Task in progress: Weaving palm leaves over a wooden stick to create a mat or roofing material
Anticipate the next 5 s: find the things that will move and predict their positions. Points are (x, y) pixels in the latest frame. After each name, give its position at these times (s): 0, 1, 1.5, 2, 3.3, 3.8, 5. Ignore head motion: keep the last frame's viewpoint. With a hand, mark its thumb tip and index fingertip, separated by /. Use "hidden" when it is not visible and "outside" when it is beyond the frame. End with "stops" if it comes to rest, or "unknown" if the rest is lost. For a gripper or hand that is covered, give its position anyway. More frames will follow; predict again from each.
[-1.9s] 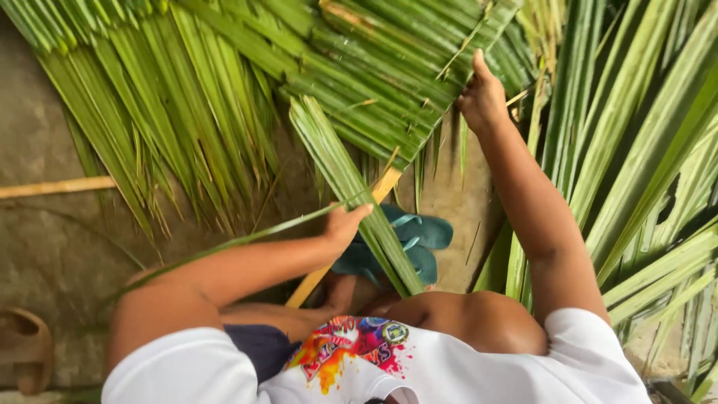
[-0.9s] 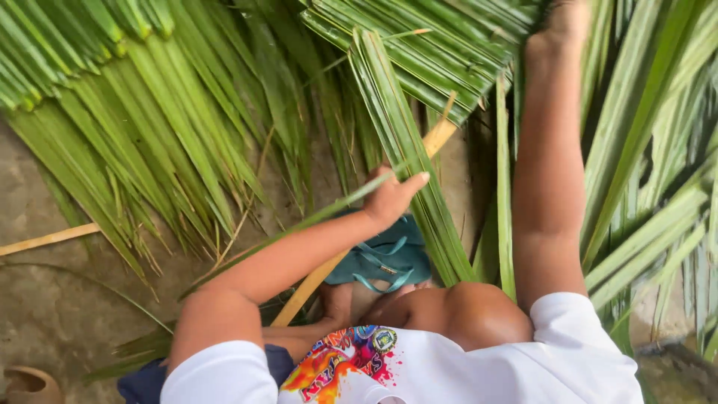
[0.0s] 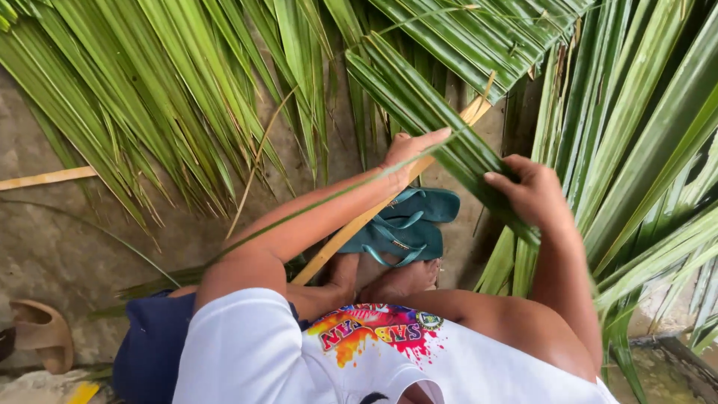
woven palm leaf panel: (494, 31) (494, 31) (494, 31) (494, 31) (454, 59) (448, 45) (442, 55)
long green palm leaf: (449, 137) (471, 106) (475, 100) (463, 139) (465, 129) (465, 120) (476, 131)
flat wooden stick: (353, 227) (353, 227) (353, 227) (353, 227) (406, 155) (410, 148) (418, 140)
left hand: (465, 127)/(431, 143) (463, 160)/(464, 141) (427, 135)/(424, 138) (438, 104)/(432, 105) (424, 82)/(424, 91) (429, 83)/(429, 89) (450, 97)/(433, 115)
right hand: (484, 181)/(490, 175) (506, 135)/(501, 119) (499, 127)/(495, 110) (466, 150)/(476, 142) (468, 120)/(476, 121) (475, 121)/(487, 115) (485, 114)/(498, 112)

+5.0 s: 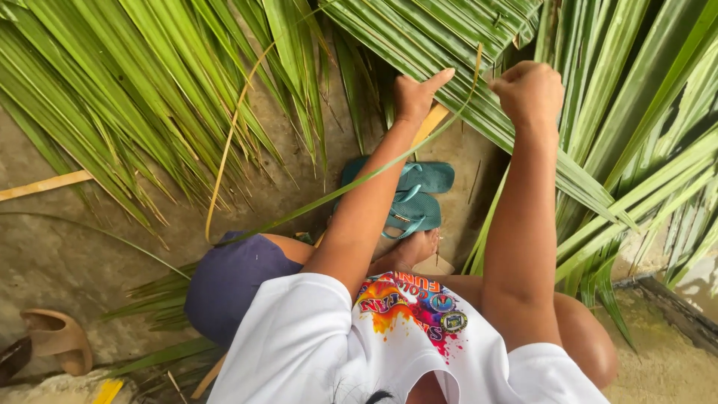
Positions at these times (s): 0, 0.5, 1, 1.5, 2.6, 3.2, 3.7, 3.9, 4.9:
woven palm leaf panel: (449, 28) (452, 32) (446, 31) (446, 20) (440, 12) (431, 12) (434, 12) (427, 13) (442, 3)
long green palm leaf: (477, 107) (467, 101) (462, 97) (442, 81) (390, 44) (387, 48) (386, 47) (382, 46) (386, 52)
flat wooden stick: (426, 126) (433, 128) (431, 130) (429, 118) (432, 118) (442, 113) (442, 117) (437, 116) (438, 127)
left hand: (449, 71)/(431, 91) (449, 76)/(436, 90) (449, 75)/(431, 94) (446, 67)/(424, 91) (460, 63)/(440, 74) (454, 69)/(435, 83) (454, 67)/(432, 92) (445, 64)/(424, 89) (452, 75)/(424, 98)
right hand: (486, 87)/(500, 84) (475, 115)/(484, 106) (464, 95)/(473, 103) (462, 77)/(467, 83) (462, 67)/(462, 69) (461, 62)/(456, 66) (461, 58)/(454, 57) (455, 66)/(453, 65) (478, 73)/(474, 77)

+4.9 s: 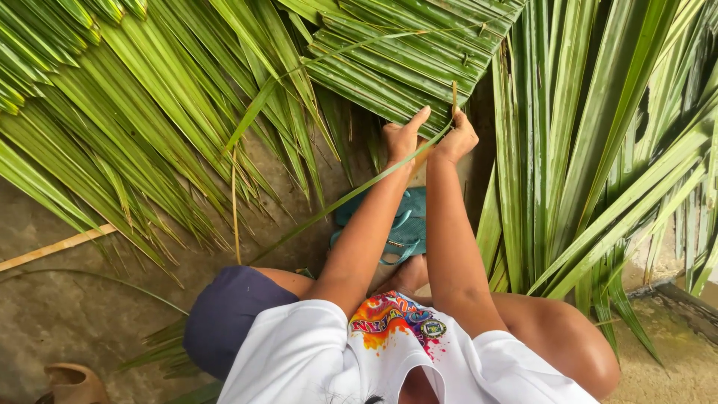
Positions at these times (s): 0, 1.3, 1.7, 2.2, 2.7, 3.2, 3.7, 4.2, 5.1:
woven palm leaf panel: (415, 50) (407, 56) (401, 53) (405, 54) (405, 54) (399, 45) stops
long green palm leaf: (374, 95) (370, 91) (365, 87) (364, 87) (364, 88) (358, 78) (364, 78) (368, 77) (361, 79)
flat wooden stick: (421, 155) (422, 145) (420, 138) (417, 143) (418, 142) (411, 136) (416, 133) (412, 141) (324, 258)
left hand: (432, 108)/(410, 131) (430, 95)/(420, 113) (421, 96)/(411, 105) (418, 101)/(409, 112) (427, 96)/(419, 109) (422, 88)/(412, 102) (422, 86)/(417, 102) (428, 91)/(418, 92) (413, 82)/(409, 96)
right hand: (461, 104)/(458, 108) (444, 128)/(433, 131) (451, 113)/(446, 116) (432, 135)/(433, 126) (445, 121)/(443, 119) (431, 128)/(433, 118) (439, 120)/(432, 120) (440, 85)/(444, 85) (436, 89)/(435, 88)

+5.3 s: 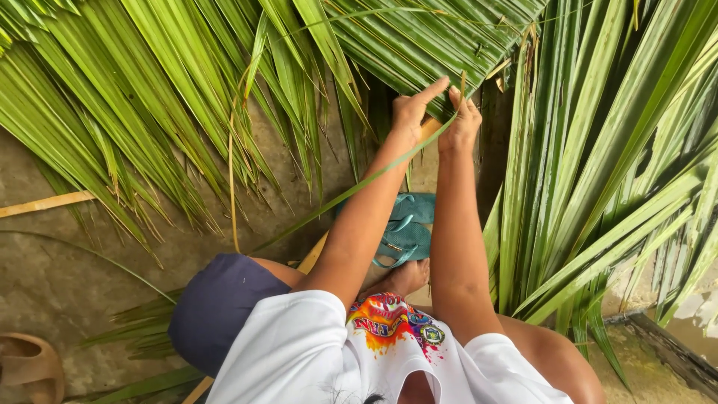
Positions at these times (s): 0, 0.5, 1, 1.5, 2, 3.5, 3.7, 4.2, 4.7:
woven palm leaf panel: (438, 39) (448, 37) (446, 36) (437, 35) (422, 39) (436, 49) (437, 49) (428, 51) (430, 48)
thin green and yellow stitching strip: (237, 245) (237, 245) (237, 245) (237, 245) (229, 243) (226, 246) (233, 249) (210, 248) (231, 232)
left hand: (444, 85)/(440, 91) (448, 85)/(427, 109) (443, 85)/(418, 110) (447, 87)/(431, 104) (447, 82)/(423, 110) (441, 90)/(423, 115) (442, 91)/(425, 114) (440, 91)/(431, 104) (444, 87)/(430, 109)
right hand: (455, 92)/(454, 89) (520, 74)/(521, 73) (534, 42)/(538, 21) (485, 4)/outside (450, 1)/(451, 10) (468, 95)/(467, 94) (468, 93)/(467, 93) (468, 93)/(464, 94) (466, 80)/(465, 85)

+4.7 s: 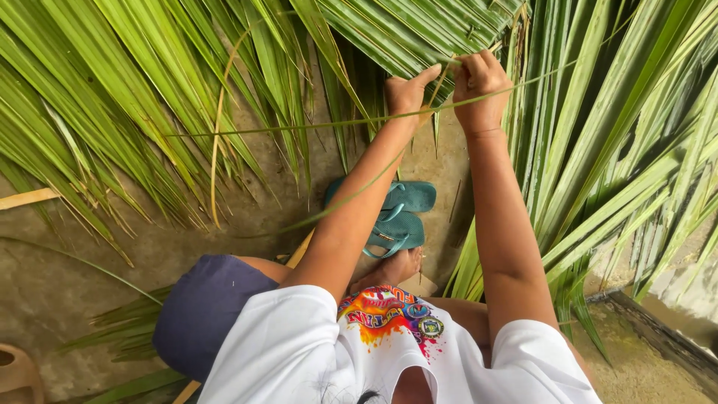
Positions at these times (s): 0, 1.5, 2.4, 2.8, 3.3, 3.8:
long green palm leaf: (376, 49) (368, 31) (369, 30) (365, 28) (372, 28) (365, 29)
flat wooden stick: (300, 250) (287, 247) (287, 248) (286, 250) (412, 118) (412, 120)
thin green and yellow stitching strip: (215, 222) (211, 143) (222, 148) (216, 146) (222, 153) (222, 162)
left hand: (435, 70)/(421, 93) (435, 48)/(431, 62) (437, 52)/(432, 67) (436, 53)/(433, 67) (438, 57)/(433, 59) (437, 58)/(430, 68)
right hand: (458, 61)/(457, 66) (445, 75)/(445, 79) (439, 63)/(442, 73) (437, 66)/(439, 75) (431, 68)/(432, 76) (439, 70)/(440, 77)

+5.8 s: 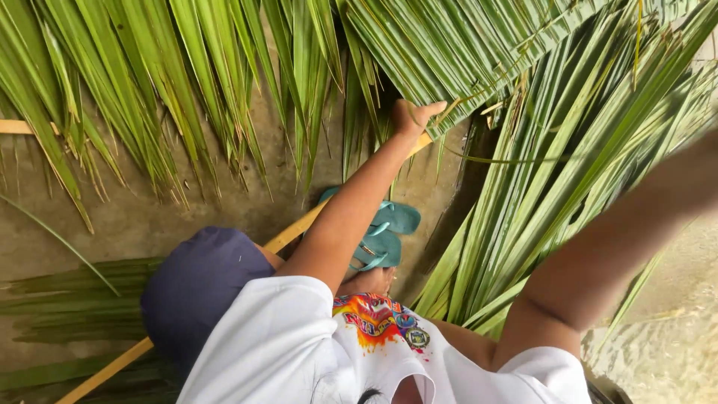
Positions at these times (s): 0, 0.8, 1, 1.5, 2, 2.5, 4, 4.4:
woven palm leaf panel: (460, 45) (458, 59) (457, 56) (457, 48) (448, 54) (454, 66) (442, 71) (443, 70)
thin green and yellow stitching strip: (527, 160) (548, 110) (547, 114) (498, 100) (472, 87) (545, 70) (519, 84) (529, 82)
right hand: outside/(697, 124) (353, 255)/(349, 246) (362, 93)/(353, 103) (472, 54)/(476, 52) (464, 59)/(466, 58) (452, 182)/(450, 166) (440, 146)/(445, 128) (417, 176)/(410, 178)

